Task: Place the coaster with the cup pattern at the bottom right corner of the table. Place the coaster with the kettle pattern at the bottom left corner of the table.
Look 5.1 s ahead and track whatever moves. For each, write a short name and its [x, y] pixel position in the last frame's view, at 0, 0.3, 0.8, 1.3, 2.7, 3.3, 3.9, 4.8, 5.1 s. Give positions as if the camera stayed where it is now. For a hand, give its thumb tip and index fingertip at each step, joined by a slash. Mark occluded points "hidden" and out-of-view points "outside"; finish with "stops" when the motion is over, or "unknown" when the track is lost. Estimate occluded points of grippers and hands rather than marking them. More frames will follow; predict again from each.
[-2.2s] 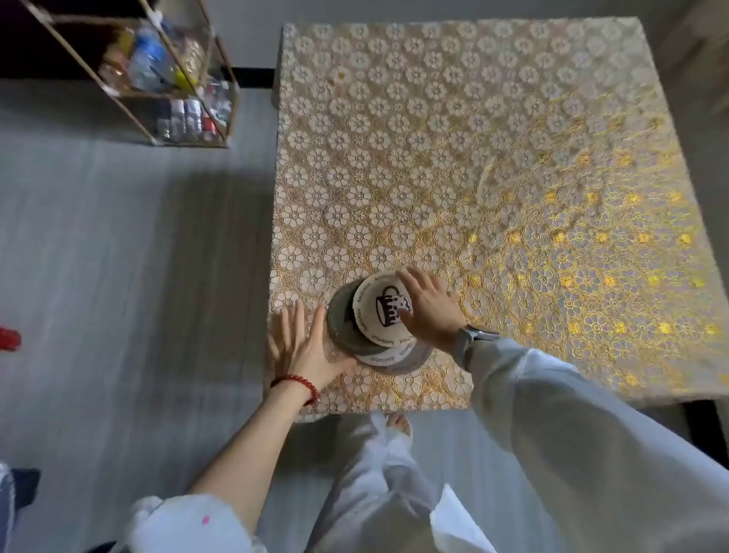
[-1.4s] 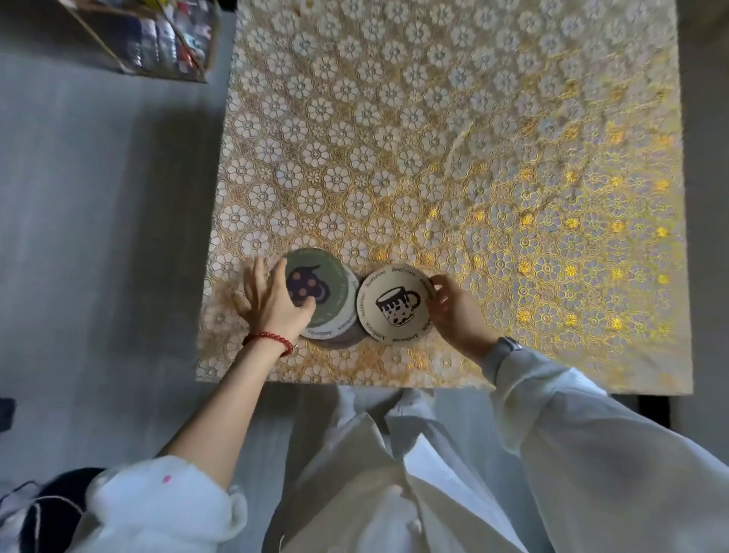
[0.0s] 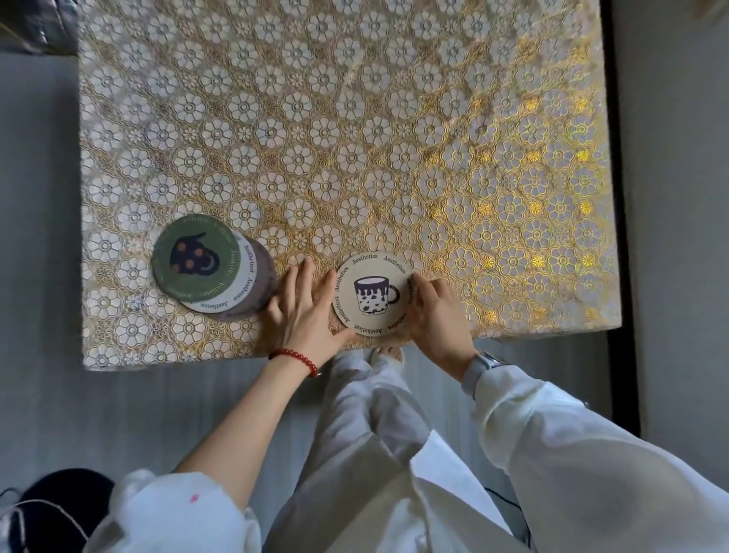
green coaster with kettle pattern: [196, 257] [196, 257] [196, 257] [196, 257] [196, 257] [196, 257] [188, 249] [146, 125] [140, 118]
left hand: [353, 330]/[332, 265] [352, 323]/[332, 261] [354, 323]/[330, 261] [350, 318]/[329, 258] outside [67, 121]/[108, 98] [128, 158]/[183, 120] [102, 78]/[142, 62] [115, 106]/[163, 77]
right hand: [415, 306]/[417, 272] [414, 300]/[416, 267] [409, 307]/[418, 267] [405, 295]/[405, 273] outside [113, 192]/[152, 190] [177, 256]/[215, 282] [164, 135]/[177, 136] [161, 129]/[172, 131]

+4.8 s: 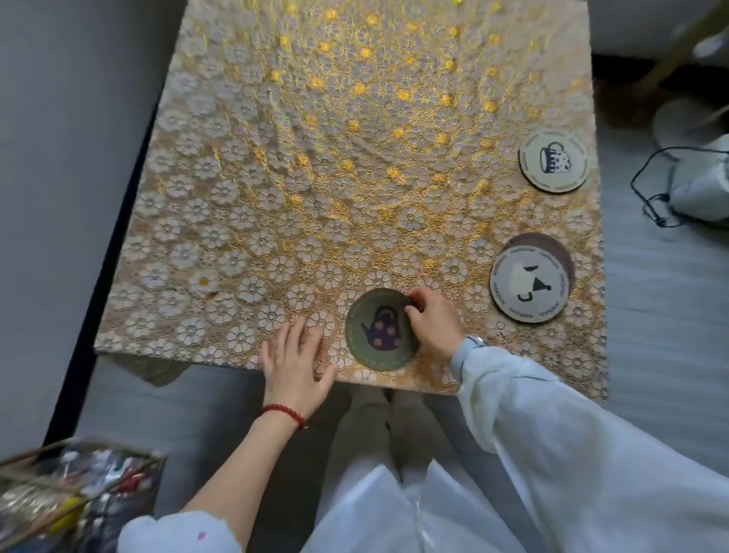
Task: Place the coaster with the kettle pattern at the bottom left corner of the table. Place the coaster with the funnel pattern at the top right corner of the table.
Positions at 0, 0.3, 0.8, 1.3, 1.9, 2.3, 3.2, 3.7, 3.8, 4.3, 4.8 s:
green coaster with kettle pattern: [384, 328] [379, 330] [380, 331] [378, 329] [367, 325] stops
light gray coaster with funnel pattern: [530, 284] [530, 284] [530, 284] [530, 284] [530, 284] [524, 285] [185, 282] outside outside outside [56, 100]
left hand: [334, 361]/[320, 325] [358, 357]/[338, 308] [362, 361]/[339, 305] [360, 359]/[339, 303] [396, 314]/[378, 273] [447, 317]/[439, 262] [143, 313]/[139, 285] outside outside outside outside/[26, 56]
right hand: [407, 304]/[402, 299] [404, 303]/[401, 299] [409, 347]/[410, 315] [405, 348]/[407, 322] [468, 315]/[466, 297] [528, 289]/[570, 265] [188, 269]/[178, 253] outside outside outside [66, 91]/[83, 85]

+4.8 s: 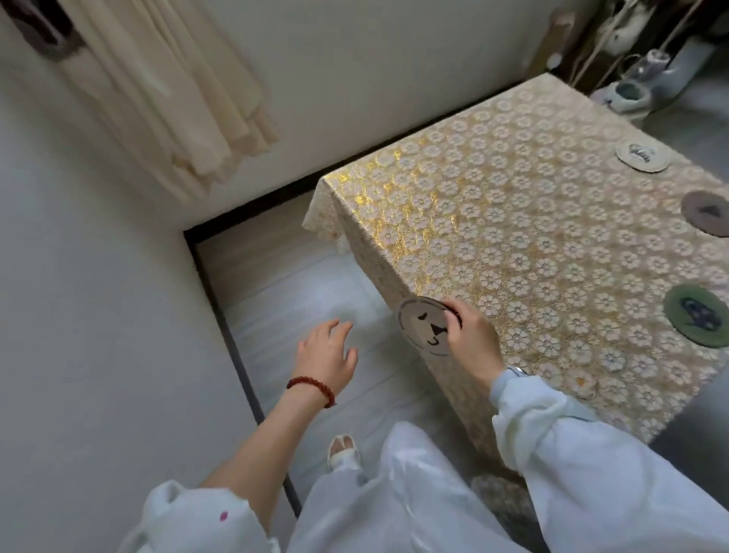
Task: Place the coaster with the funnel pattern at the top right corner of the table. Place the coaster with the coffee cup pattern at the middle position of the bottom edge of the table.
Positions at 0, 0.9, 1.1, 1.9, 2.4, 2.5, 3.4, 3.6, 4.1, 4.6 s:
light gray coaster with funnel pattern: [429, 326] [441, 296] [441, 292] [454, 288] stops
left hand: [354, 342]/[350, 318] [416, 295]/[440, 257] [416, 287]/[441, 258] [423, 288]/[452, 257] [420, 289]/[446, 259] [421, 290]/[447, 258] [435, 224]/[441, 213] [405, 190]/[409, 181] [290, 116]/[296, 108] [347, 57]/[357, 51]
right hand: [449, 310]/[441, 299] [466, 309]/[479, 289] [448, 304]/[478, 292] [457, 314]/[482, 278] [461, 314]/[480, 281] [461, 314]/[481, 281] [476, 258]/[476, 258] [457, 218]/[454, 220] [337, 131]/[342, 125] [374, 81]/[384, 79]

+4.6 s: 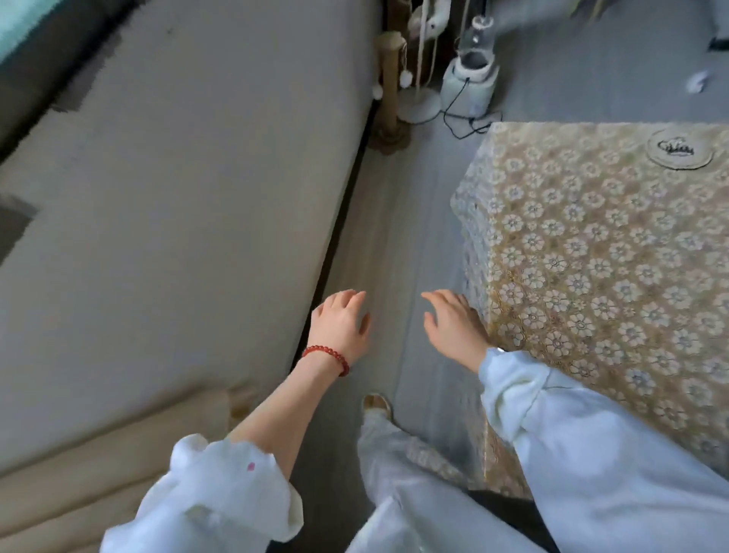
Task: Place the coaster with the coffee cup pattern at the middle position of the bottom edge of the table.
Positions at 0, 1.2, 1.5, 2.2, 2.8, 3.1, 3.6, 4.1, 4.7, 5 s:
brown coaster with coffee cup pattern: outside outside outside outside [538, 260] [536, 264] [533, 270] [533, 270] [530, 270] [535, 265]
left hand: [367, 317]/[362, 293] [669, 125]/[688, 121] [723, 145]/outside [685, 156]/[705, 154] [509, 214]/[533, 215] [507, 236]/[541, 230] [507, 246]/[550, 237] stops
right hand: [429, 316]/[425, 297] outside outside outside [571, 260]/[591, 252] [527, 273]/[561, 278] [513, 272]/[558, 287] [513, 273]/[566, 288] [511, 273]/[560, 290] [522, 263]/[581, 285]

